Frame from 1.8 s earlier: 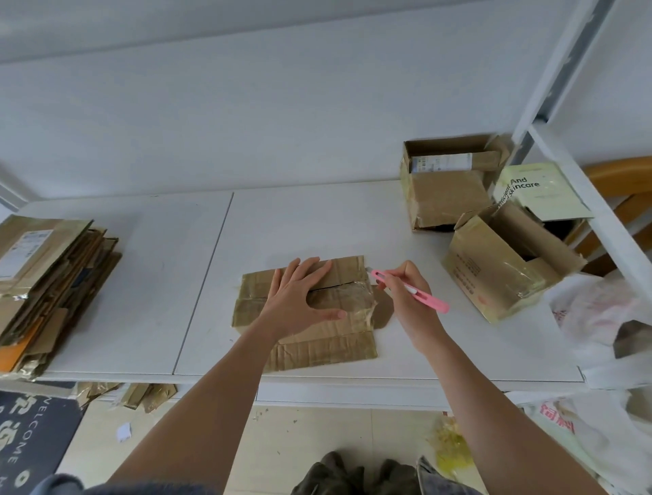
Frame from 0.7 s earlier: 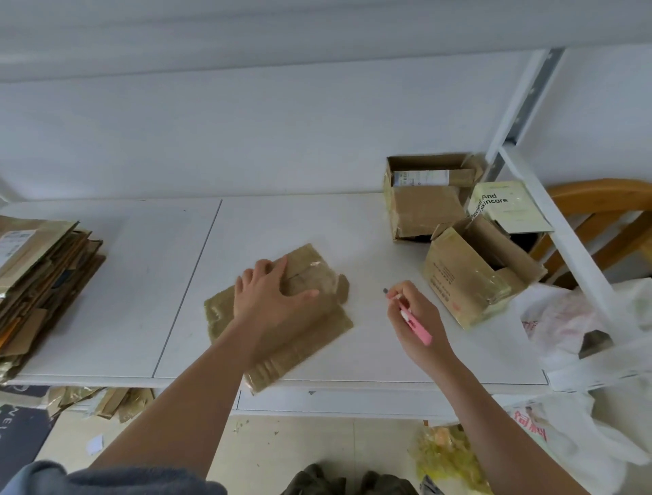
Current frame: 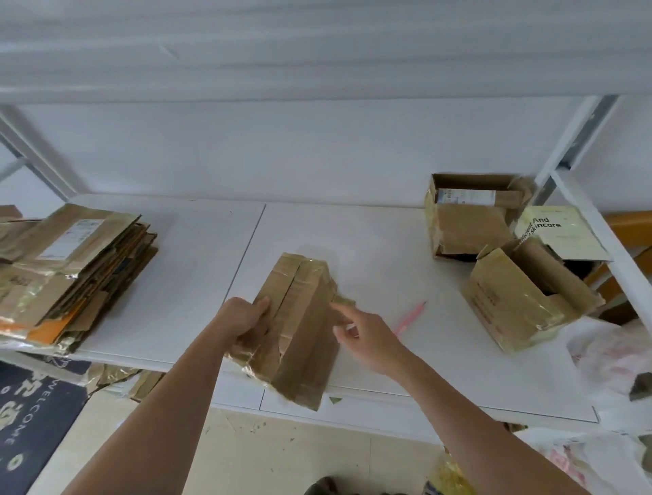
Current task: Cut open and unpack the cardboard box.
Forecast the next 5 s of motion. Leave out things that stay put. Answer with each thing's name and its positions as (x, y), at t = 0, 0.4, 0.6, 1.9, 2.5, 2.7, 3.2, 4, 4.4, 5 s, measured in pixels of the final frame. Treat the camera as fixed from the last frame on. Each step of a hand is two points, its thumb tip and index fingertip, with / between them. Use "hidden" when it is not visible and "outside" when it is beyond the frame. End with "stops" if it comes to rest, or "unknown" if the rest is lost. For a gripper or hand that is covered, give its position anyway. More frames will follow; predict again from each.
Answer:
long brown cardboard box: (290, 327) (289, 323) (285, 322) (289, 321) (286, 318) (290, 321) (302, 317) (297, 338) (303, 333) (303, 335)
left hand: (267, 296)/(254, 319) (271, 318)/(263, 327) (263, 318)/(256, 330) (252, 320)/(252, 324) (283, 336)/(267, 320) (278, 344)/(263, 324) (288, 333)/(272, 320) (265, 326)/(253, 315) (264, 325)/(253, 311) (291, 317)/(253, 302)
right hand: (334, 326)/(328, 301) (293, 314)/(299, 279) (294, 316)/(295, 278) (295, 304)/(297, 292) (295, 340)/(305, 293) (305, 330)/(302, 297) (290, 309)/(301, 255) (271, 290)/(278, 273) (310, 286)/(317, 274) (304, 322)/(308, 294)

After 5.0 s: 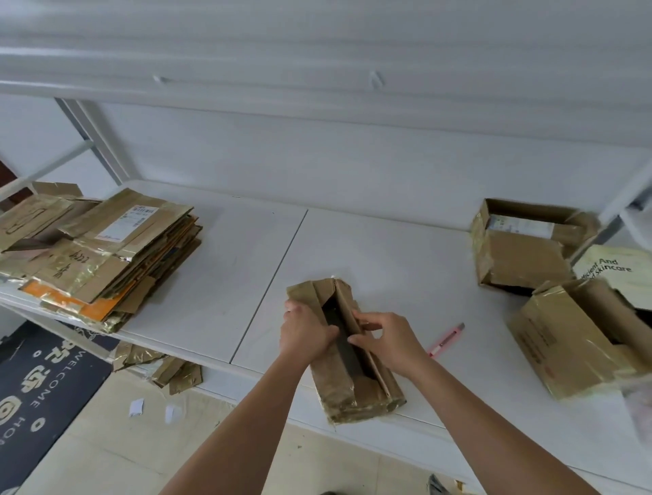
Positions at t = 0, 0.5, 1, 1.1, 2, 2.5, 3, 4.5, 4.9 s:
long brown cardboard box: (343, 349) (330, 342) (336, 303) (336, 299) (306, 283) (295, 319) (297, 316) (315, 290) (295, 336)
left hand: (333, 329)/(295, 308) (290, 320)/(297, 309) (311, 264)/(315, 270) (304, 259)/(327, 250) (237, 294)/(248, 291) (235, 318)/(229, 329) (246, 327)/(240, 318) (235, 294)/(239, 281) (211, 351)/(215, 351)
right hand: (348, 336)/(352, 308) (352, 329)/(360, 292) (388, 274)/(402, 253) (390, 268)/(396, 277) (388, 296)/(395, 301) (377, 351)/(346, 343) (351, 303)/(358, 296) (390, 290)/(397, 293) (337, 351)/(339, 344)

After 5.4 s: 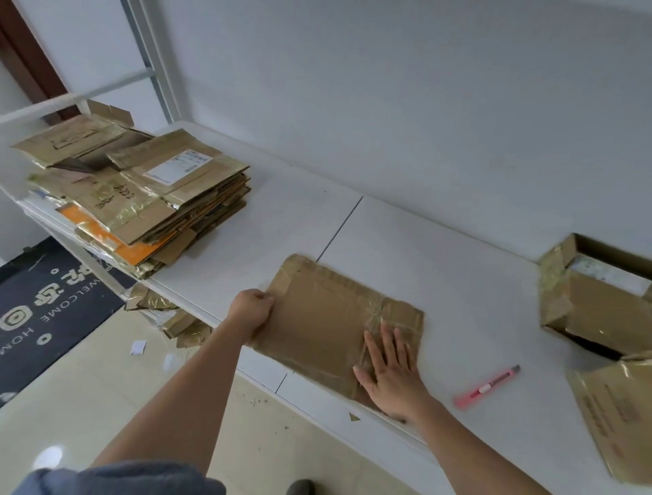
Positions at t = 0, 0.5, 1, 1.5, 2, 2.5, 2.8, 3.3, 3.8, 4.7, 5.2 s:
long brown cardboard box: (331, 329) (314, 270) (125, 160) (42, 135) (71, 144) (211, 213) stops
pink utility knife: (487, 387) (487, 387) (487, 387) (487, 387) (487, 387) (487, 387) (487, 387) (487, 387) (487, 387) (479, 383) (552, 385)
small taped cardboard box: (618, 418) (618, 418) (618, 418) (618, 418) (618, 418) (618, 418) (618, 418) outside (438, 304) (402, 331) (426, 373)
left hand: (269, 298)/(273, 307) (241, 261)/(238, 265) (160, 230)/(155, 232) (124, 210)/(102, 174) (134, 223)/(144, 186) (254, 228)/(261, 199) (399, 311)/(394, 271) (457, 356)/(448, 314) (396, 248)/(406, 271) (408, 307)/(411, 282) (429, 326)/(416, 322)
right hand: (355, 365)/(373, 329) (370, 306)/(404, 272) (243, 206)/(284, 177) (182, 192)/(217, 163) (176, 202)/(186, 182) (302, 246)/(317, 219) (480, 331)/(512, 301) (623, 423)/(649, 410) (488, 324)/(476, 321) (487, 392)/(480, 367) (543, 378)/(547, 376)

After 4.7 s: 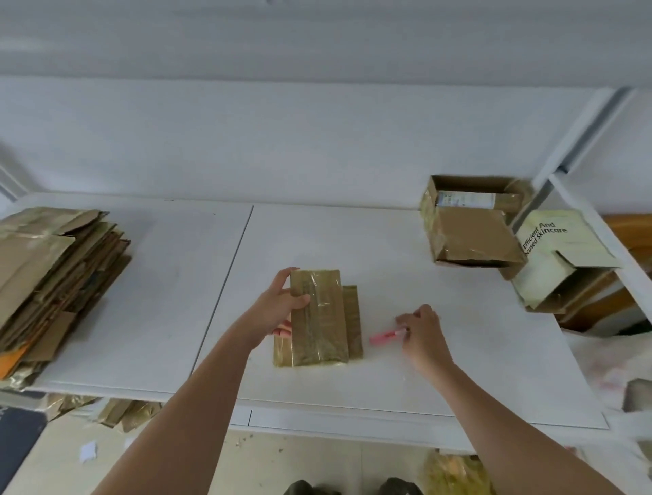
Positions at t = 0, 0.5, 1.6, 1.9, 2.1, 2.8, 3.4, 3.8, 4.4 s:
pink utility knife: (393, 335) (438, 310) (385, 302) (386, 299) (381, 302) (399, 325) (445, 369) (499, 350) (472, 330)
small taped cardboard box: (319, 318) (346, 344) (347, 344) (347, 342) (347, 342) (341, 342) (336, 341) (344, 327) (345, 329)
left hand: (308, 297)/(305, 272) (331, 306)/(322, 307) (332, 310)/(321, 306) (331, 309)/(321, 306) (332, 309)/(322, 306) (333, 308)/(315, 306) (335, 310)/(316, 307) (331, 313)/(322, 326) (395, 331)/(369, 285)
right hand: (408, 338)/(397, 319) (440, 307)/(443, 304) (356, 302)/(357, 303) (359, 288)/(370, 303) (357, 290)/(371, 304) (369, 318)/(391, 326) (406, 351)/(432, 363) (459, 332)/(475, 350) (441, 309)/(441, 317)

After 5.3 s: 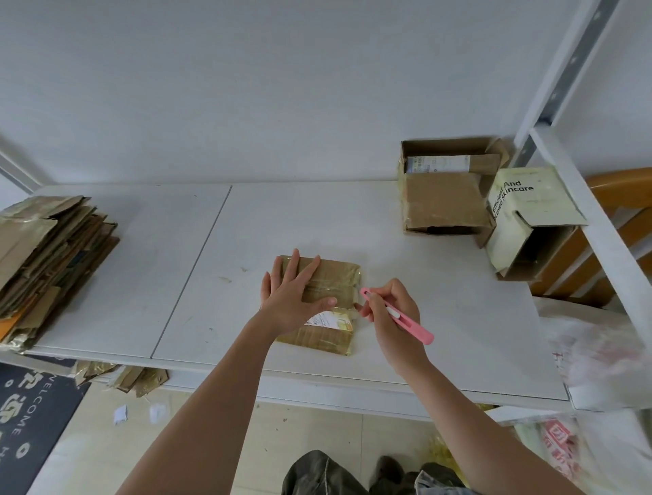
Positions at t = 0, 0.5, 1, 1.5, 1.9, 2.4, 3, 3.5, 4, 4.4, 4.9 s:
pink utility knife: (397, 315) (409, 329) (384, 311) (401, 278) (374, 316) (403, 290) (374, 274) (380, 279) (409, 324) (407, 327) (346, 329)
small taped cardboard box: (317, 303) (318, 303) (318, 303) (319, 302) (304, 289) (316, 311) (314, 312) (313, 312) (315, 311) (295, 307) (300, 312)
left hand: (337, 298)/(317, 255) (337, 299)/(318, 255) (336, 299)/(317, 255) (338, 297)/(304, 247) (287, 271)/(266, 255) (321, 315)/(323, 263) (327, 309)/(320, 263) (328, 307)/(320, 262) (327, 303)/(317, 260) (304, 285)/(262, 263) (288, 295)/(268, 283)
right hand: (374, 297)/(375, 305) (378, 305)/(381, 316) (367, 290)/(373, 301) (379, 255)/(382, 264) (358, 286)/(362, 296) (385, 271)/(387, 279) (360, 265)/(365, 272) (362, 272)/(369, 280) (370, 316)/(379, 326) (414, 312)/(404, 303) (325, 291)/(319, 268)

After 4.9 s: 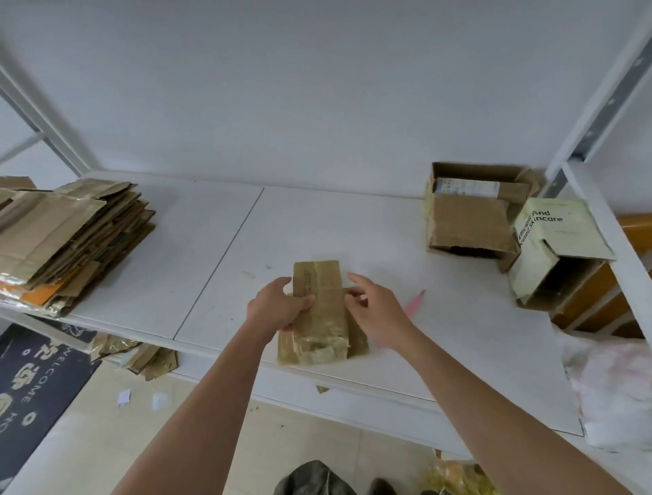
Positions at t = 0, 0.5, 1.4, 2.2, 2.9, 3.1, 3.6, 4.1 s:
small taped cardboard box: (321, 312) (319, 312) (323, 310) (322, 312) (322, 300) (339, 291) (326, 270) (303, 280)
left hand: (312, 294)/(293, 282) (304, 301)/(298, 317) (307, 299)/(299, 314) (313, 302)/(300, 289) (296, 298)/(301, 294) (311, 287)/(305, 293) (307, 269)/(255, 248) (282, 283)/(238, 264)
right hand: (348, 295)/(344, 272) (315, 301)/(334, 274) (351, 300)/(345, 282) (339, 307)/(341, 293) (342, 300)/(348, 270) (351, 274)/(359, 231) (372, 249)/(372, 275) (343, 257)/(345, 279)

